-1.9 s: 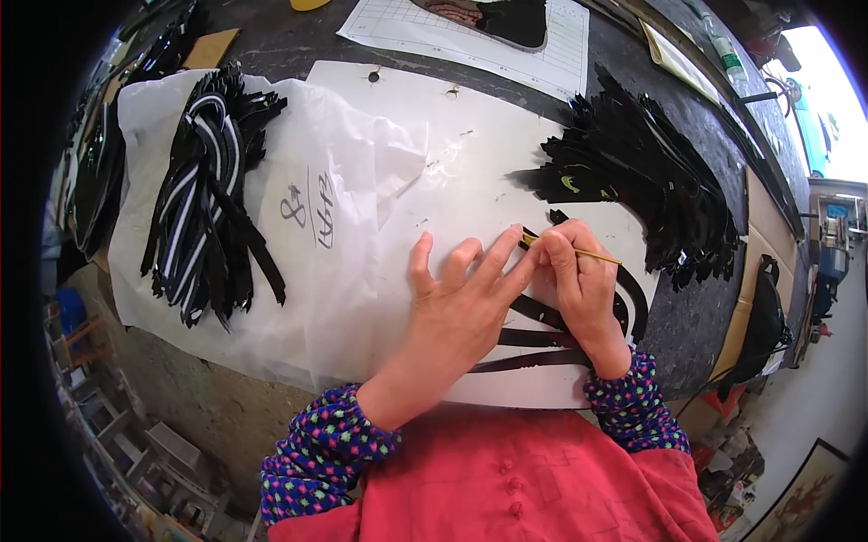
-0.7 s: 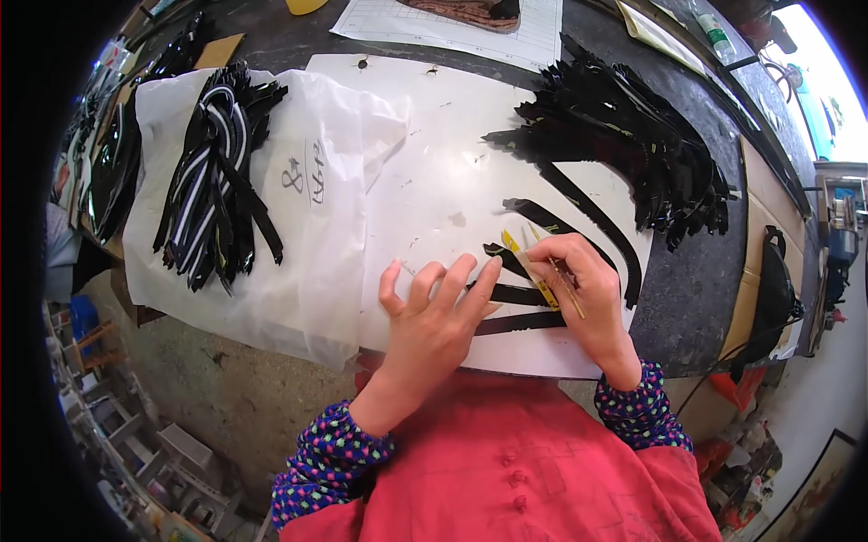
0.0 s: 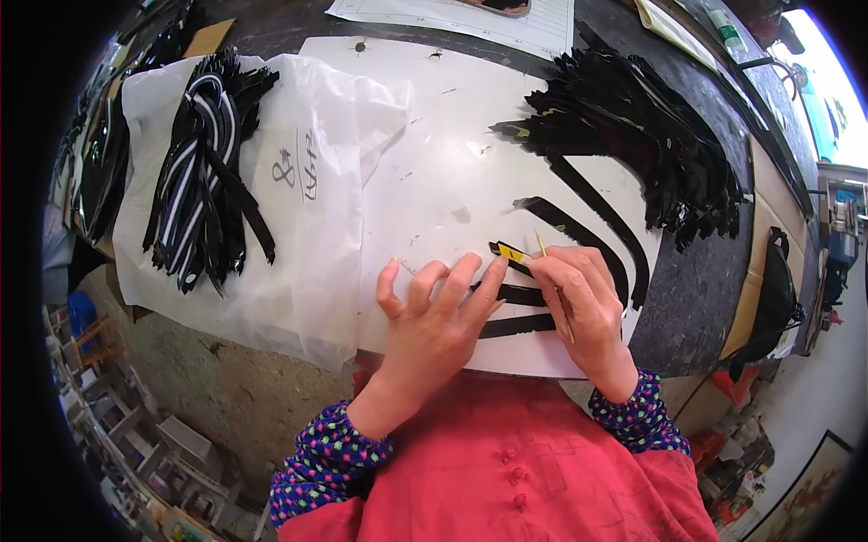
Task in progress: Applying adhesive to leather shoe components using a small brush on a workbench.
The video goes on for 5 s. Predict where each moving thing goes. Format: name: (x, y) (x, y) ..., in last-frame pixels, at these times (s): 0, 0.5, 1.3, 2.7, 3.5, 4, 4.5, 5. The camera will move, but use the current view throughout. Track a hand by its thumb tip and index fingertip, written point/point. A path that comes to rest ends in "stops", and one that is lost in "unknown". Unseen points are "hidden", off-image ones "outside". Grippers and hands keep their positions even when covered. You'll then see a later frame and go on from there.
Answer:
thin gold brush-like pen: (555, 283) (550, 287) (564, 295) (572, 302) (564, 261) (580, 258) (566, 275) (555, 298)
narrow yellow and white template strip: (528, 262) (521, 261) (525, 264) (527, 264) (516, 258) (519, 257) (523, 249) (505, 286)
left hand: (483, 302)/(497, 266) (483, 304)/(494, 267) (475, 297)/(486, 276) (467, 295)/(512, 261) (479, 297)/(512, 265) (476, 295)/(515, 261) (472, 301)/(492, 271) (464, 320)/(481, 291)
right hand: (541, 279)/(540, 256) (535, 279)/(530, 257) (550, 288)/(548, 269) (562, 290)/(557, 276) (527, 252)/(519, 252) (536, 254)/(532, 251) (545, 264)/(548, 254) (537, 287)/(532, 278)

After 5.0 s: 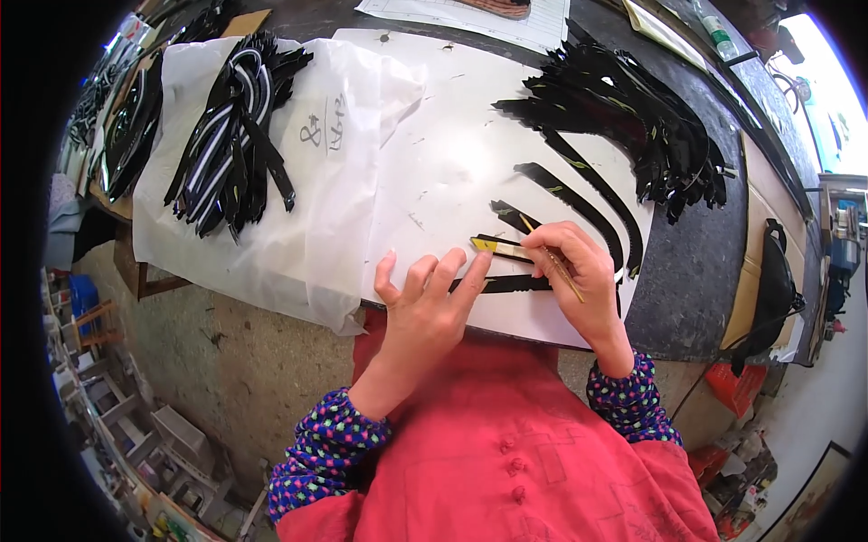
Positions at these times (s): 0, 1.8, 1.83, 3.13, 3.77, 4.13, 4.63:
thin gold brush-like pen: (553, 260) (561, 272) (561, 272) (564, 273) (546, 252) (545, 252) (539, 247)
left hand: (466, 286)/(483, 254) (459, 286)/(488, 252) (459, 286)/(488, 252) (464, 285)/(499, 253) stops
right hand: (536, 250)/(531, 240) (546, 260)/(545, 247) (545, 260)/(545, 247) (549, 259)/(549, 249) (512, 244)/(506, 244) (508, 244)/(504, 242) (504, 242)/(501, 240)

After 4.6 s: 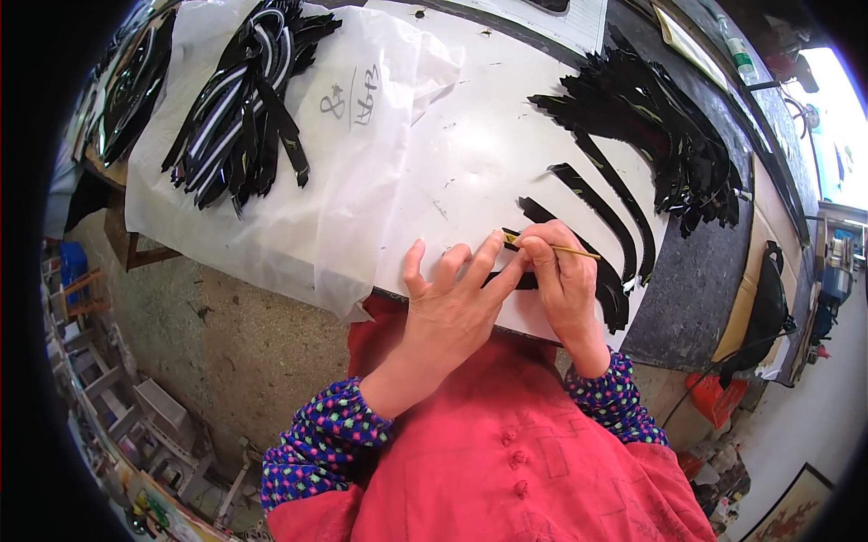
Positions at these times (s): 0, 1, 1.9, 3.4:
thin gold brush-like pen: (559, 248) (574, 267) (525, 286) (529, 283)
narrow yellow and white template strip: (515, 241) (540, 245) (488, 278) (492, 277)
left hand: (488, 281)/(516, 252) (448, 304)/(473, 276) (448, 323)/(469, 292) (451, 317)/(469, 288)
right hand: (524, 239)/(521, 237) (564, 250)/(564, 236) (513, 282)/(504, 264) (514, 280)/(507, 264)

